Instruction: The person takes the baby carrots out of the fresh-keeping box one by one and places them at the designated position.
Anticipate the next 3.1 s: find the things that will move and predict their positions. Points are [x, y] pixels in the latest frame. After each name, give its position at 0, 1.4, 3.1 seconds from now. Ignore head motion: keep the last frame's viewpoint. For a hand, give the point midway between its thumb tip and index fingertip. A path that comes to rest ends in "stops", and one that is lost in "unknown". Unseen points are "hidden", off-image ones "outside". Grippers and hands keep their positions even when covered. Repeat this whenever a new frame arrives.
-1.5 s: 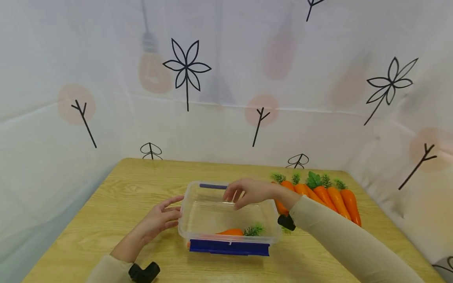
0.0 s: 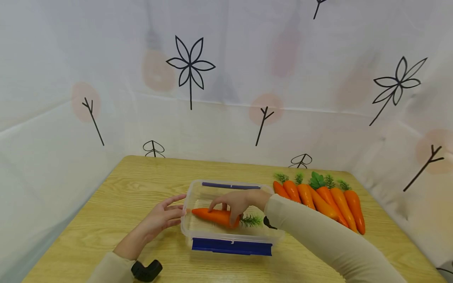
orange carrot with green leaves: [219, 217] [269, 182] [365, 199]
right hand: [226, 218] [279, 191] [377, 206]

